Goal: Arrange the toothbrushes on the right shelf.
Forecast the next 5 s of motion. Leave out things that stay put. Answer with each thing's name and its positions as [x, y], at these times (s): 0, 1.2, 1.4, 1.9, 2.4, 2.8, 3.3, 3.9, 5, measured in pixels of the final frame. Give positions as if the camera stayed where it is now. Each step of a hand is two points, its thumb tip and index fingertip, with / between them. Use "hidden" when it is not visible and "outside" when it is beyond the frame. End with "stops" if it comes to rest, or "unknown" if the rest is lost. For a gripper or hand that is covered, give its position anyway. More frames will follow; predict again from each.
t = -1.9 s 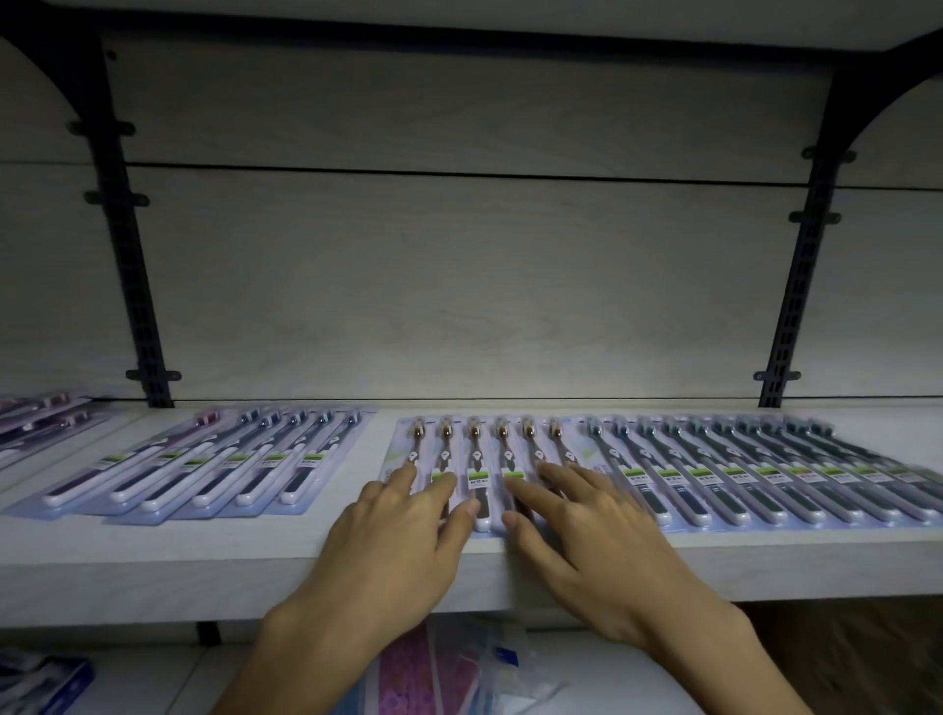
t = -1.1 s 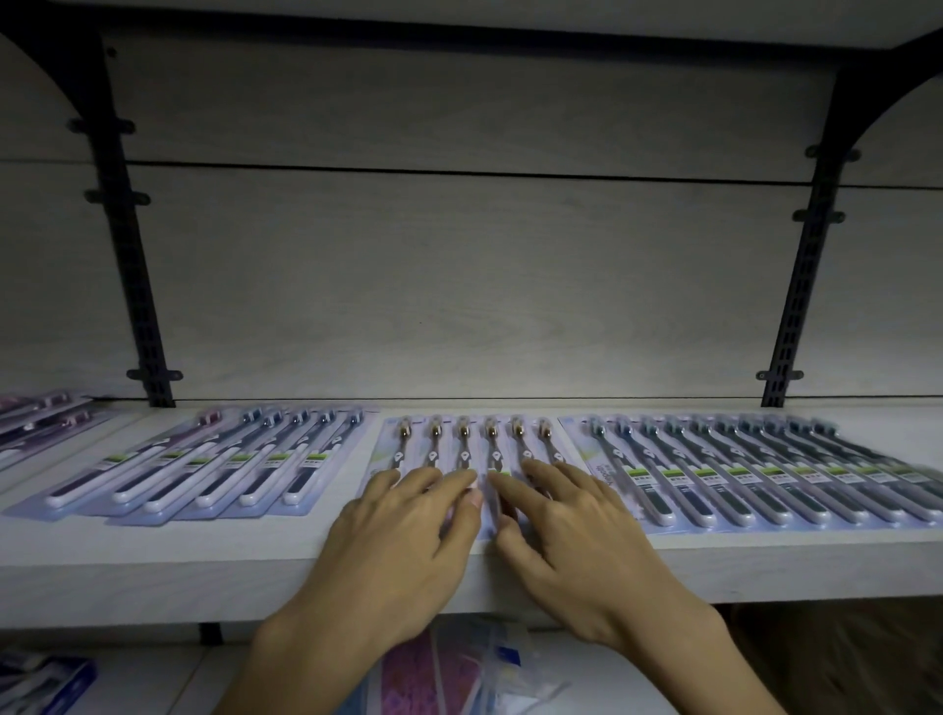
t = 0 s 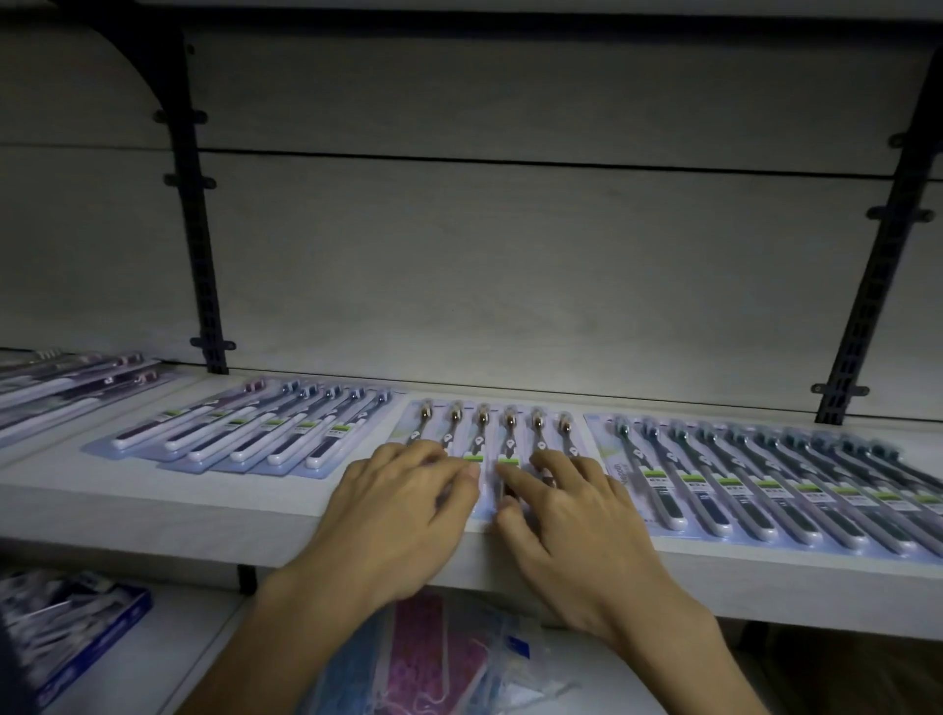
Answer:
row of blue toothbrush packs: [280, 426] [249, 420] [263, 417] [266, 414] [276, 422] [277, 427] [275, 432] [276, 433] [292, 434]
left hand: [473, 465]/[482, 464] [161, 440]/[194, 421] [186, 434]/[221, 420] [183, 442]/[223, 406] [187, 450]/[231, 410] [153, 452]/[224, 429] [152, 461]/[226, 421] [179, 456]/[234, 431] [171, 425]/[205, 405]
right hand: [511, 501]/[492, 456] [211, 443]/[245, 411] [217, 437]/[246, 402] [202, 441]/[241, 415] [214, 445]/[249, 420] [227, 470]/[245, 452] [215, 471]/[251, 452] [197, 466]/[247, 433] [176, 437]/[233, 408]

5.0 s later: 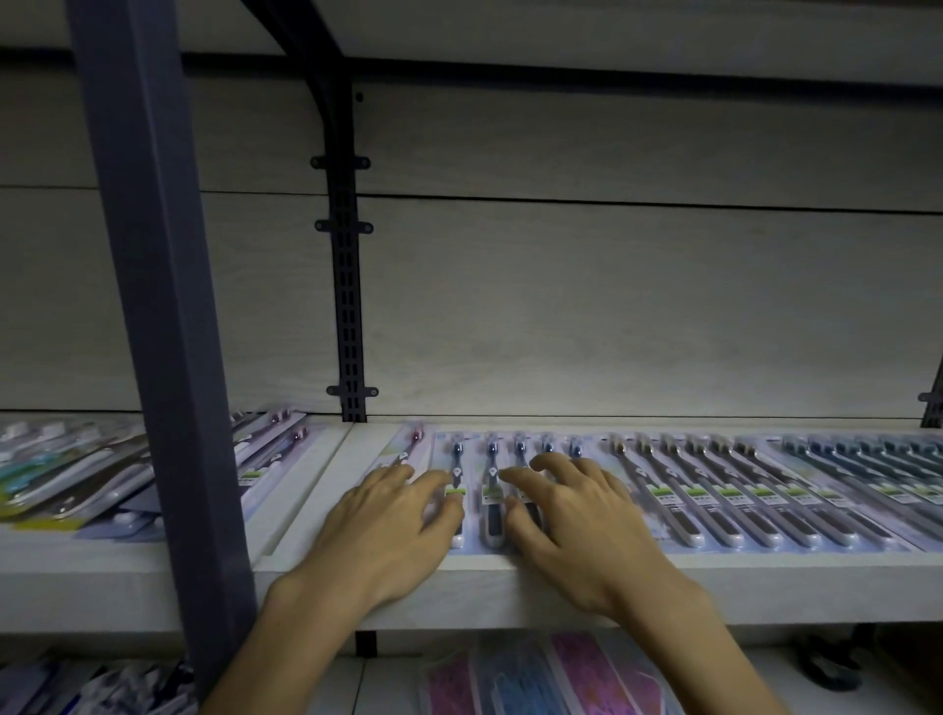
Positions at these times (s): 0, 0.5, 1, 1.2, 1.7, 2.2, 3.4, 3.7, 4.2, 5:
pink toothbrush pack: [395, 466] [383, 467] [323, 469] [302, 471] [294, 468] [281, 469] stops
left hand: [456, 489]/[455, 463] [455, 483]/[449, 450] [420, 480]/[398, 446] [405, 472]/[379, 442] [404, 468]/[367, 440] [398, 463]/[356, 435] [521, 536]/[474, 459] [549, 630]/[482, 510] outside/[316, 587] outside
right hand: [516, 503]/[494, 464] [501, 498]/[479, 461] [485, 496]/[465, 461] [484, 496]/[465, 463] [480, 496]/[466, 468] [480, 495]/[468, 471] [557, 535]/[541, 481] [600, 620]/[555, 539] outside/[398, 586] outside

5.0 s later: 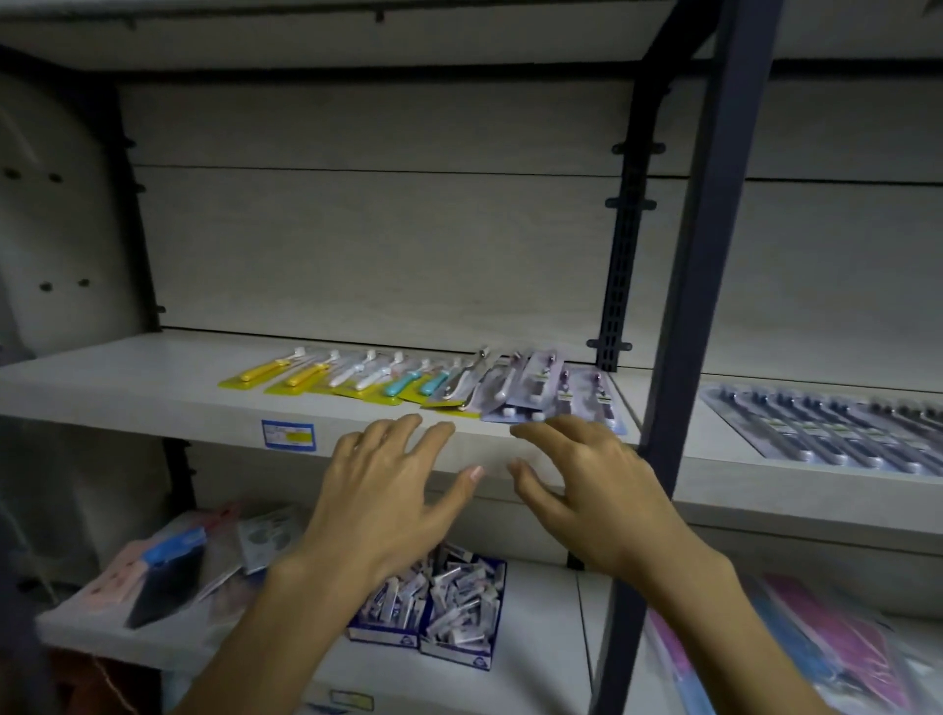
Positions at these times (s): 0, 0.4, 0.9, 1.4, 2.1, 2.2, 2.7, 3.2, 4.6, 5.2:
pink toothbrush pack: hidden hidden [524, 361] [514, 364] [496, 366] [497, 366] [506, 369] [502, 379] stops
pink toothbrush pack: hidden [490, 374] [491, 365] [479, 371] [441, 376] [441, 376] [446, 372] [430, 376] [429, 373] [436, 377]
gold toothbrush pack: [486, 383] hidden hidden hidden [401, 355] [399, 351] [393, 361] stops
gold toothbrush pack: [466, 374] [466, 374] [463, 360] [442, 362] [397, 360] stops
left hand: [478, 473]/[454, 417] [467, 394]/[459, 366] [477, 394]/[488, 385] [449, 388]/[463, 389] [410, 377]/[424, 371] [420, 377]/[435, 364] [487, 402]/[505, 399] [477, 394]/[484, 387] [475, 390]/[479, 363] [460, 382]/[473, 375]
right hand: [511, 462]/[508, 423] [492, 398]/[496, 384] [486, 373]/[496, 362] [471, 388]/[477, 365] [441, 389]/[443, 366] [452, 386]/[453, 358] [487, 391]/[500, 364] [488, 396]/[494, 386] [487, 399]/[491, 377] [494, 391]/[504, 370]

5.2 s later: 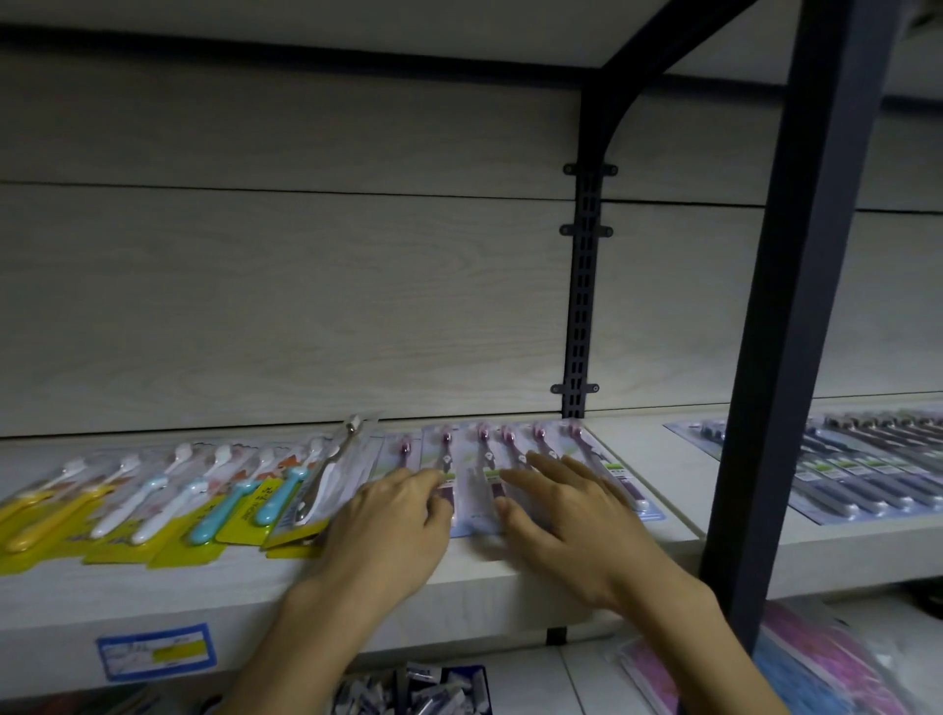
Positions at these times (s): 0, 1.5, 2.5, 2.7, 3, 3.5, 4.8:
pink toothbrush pack: [610, 469] [603, 462] [594, 464] [593, 464] [574, 465] [572, 466] [570, 471]
pink toothbrush pack: [563, 466] [560, 466] [552, 468] [552, 469] [531, 473] stops
pink toothbrush pack: [525, 469] [528, 470] [521, 474] [522, 476] [502, 480] [502, 475] [492, 479]
pink toothbrush pack: [491, 473] [497, 473] [491, 474] [491, 475] [471, 478] [469, 475] [461, 478]
pink toothbrush pack: [446, 475] [453, 474] [459, 476] [458, 478] [435, 479] [434, 480] [427, 482]
pink toothbrush pack: [399, 482] [419, 477] [427, 480] [426, 482] [398, 488] [391, 495] [391, 495]
left hand: [441, 488]/[451, 469] [533, 496]/[508, 492] [519, 485]/[504, 482] [514, 485]/[505, 481] [493, 477]/[481, 471] [569, 509]/[556, 481] [551, 488]/[549, 470]
right hand: [499, 498]/[495, 457] [539, 490]/[542, 490] [531, 490]/[537, 505] [531, 492]/[537, 507] [531, 491]/[518, 482] [566, 492]/[560, 473] [578, 495]/[578, 509]

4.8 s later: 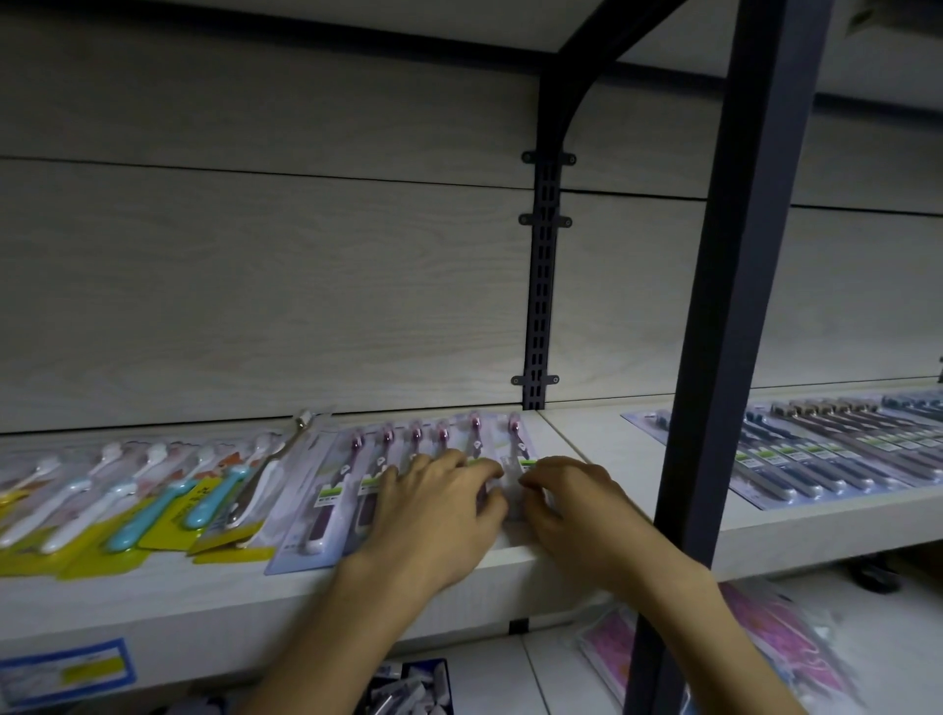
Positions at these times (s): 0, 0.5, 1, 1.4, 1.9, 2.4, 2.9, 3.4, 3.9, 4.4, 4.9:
pink toothbrush pack: [526, 463] [519, 469] [516, 463] [538, 463] [541, 466] [541, 467] [543, 468] [551, 464] [564, 463] [576, 476] [576, 476]
pink toothbrush pack: [480, 466] [481, 469] [486, 469] [512, 469] [514, 471] [514, 471] [516, 472] [524, 468] [535, 468] [548, 479] [548, 479]
pink toothbrush pack: [443, 473] [444, 474] [453, 476] [483, 475] [484, 475] [484, 475] [485, 478] [493, 475] [505, 477] [518, 481] [518, 481]
pink toothbrush pack: [411, 473] [414, 476] [421, 480] [455, 484] [452, 481] [451, 481] [453, 484] [462, 483] [472, 482] [485, 485] [485, 485]
pink toothbrush pack: [376, 478] [380, 479] [386, 482] [420, 485] [417, 485] [416, 486] [417, 488] [427, 485] [439, 484] [449, 489] [449, 489]
pink toothbrush pack: [332, 494] [339, 490] [345, 489] [382, 488] [380, 488] [379, 488] [379, 490] [389, 487] [401, 487] [408, 491] [408, 491]
gold toothbrush pack: [280, 494] [280, 494] [280, 494] [280, 494] [280, 494] [280, 494] [280, 494] [280, 494] [280, 494] [275, 484] [271, 475]
gold toothbrush pack: [270, 469] [270, 469] [270, 469] [270, 469] [270, 469] [270, 469] [270, 469] [270, 469] [270, 469] [270, 469] [234, 468]
left hand: [502, 481]/[502, 463] [461, 476]/[451, 450] [425, 490]/[415, 493] [471, 503]/[446, 479] [468, 509]/[460, 467] [473, 520]/[461, 470] [473, 523]/[461, 469] [493, 530]/[473, 479] [499, 519]/[485, 473] [340, 522]/[338, 475] [222, 528]/[256, 493]
right hand: [530, 488]/[531, 501] [501, 484]/[491, 482] [448, 488]/[435, 486] [480, 483]/[474, 475] [488, 491]/[474, 470] [488, 491]/[473, 473] [489, 488]/[476, 488] [497, 484]/[488, 494] [509, 486]/[496, 482] [398, 496]/[388, 465] [226, 514]/[239, 514]

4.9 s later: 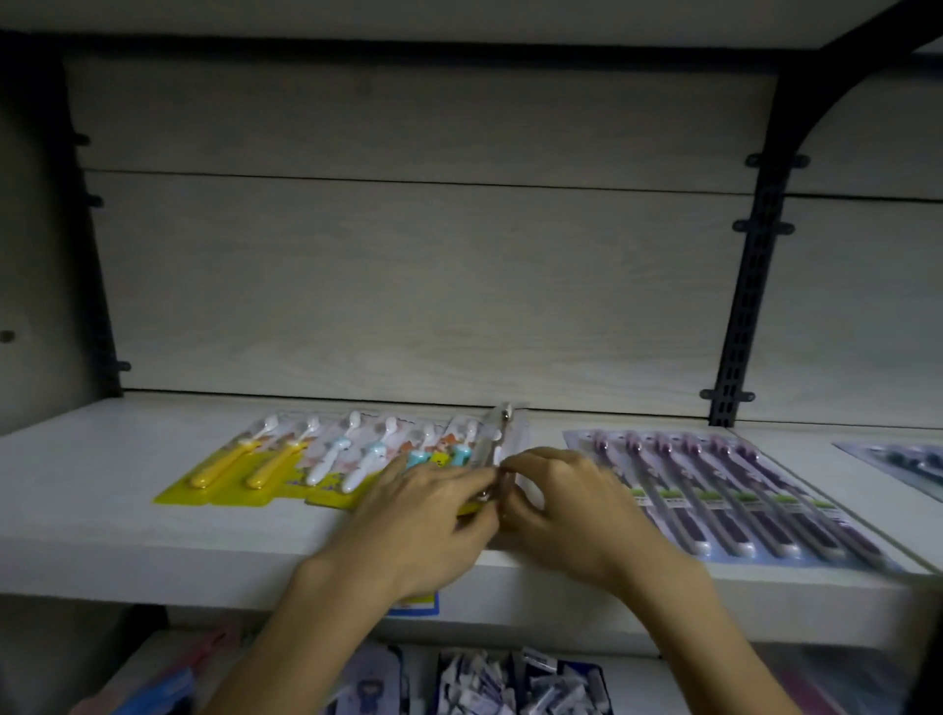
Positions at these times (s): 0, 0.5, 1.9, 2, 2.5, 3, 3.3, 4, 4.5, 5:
gold toothbrush pack: [508, 457] [489, 464] [520, 466] [516, 466] [534, 473] [538, 479] stops
gold toothbrush pack: [495, 447] [425, 457] [467, 466] [466, 467] [478, 471] stops
left hand: [500, 497]/[512, 471] [434, 490]/[448, 447] [495, 488]/[489, 458] [495, 489]/[489, 459] [504, 510]/[508, 480] [508, 516]/[504, 496] [505, 525]/[508, 493] [473, 508]/[479, 459] [320, 493]/[343, 456] [255, 473]/[306, 452]
right hand: [502, 485]/[495, 488] [443, 488]/[433, 466] [504, 492]/[498, 485] [506, 494]/[492, 474] [514, 492]/[522, 500] [522, 508]/[528, 536] [517, 516]/[523, 534] [514, 504]/[506, 469] [380, 477]/[391, 441] [346, 470]/[366, 449]

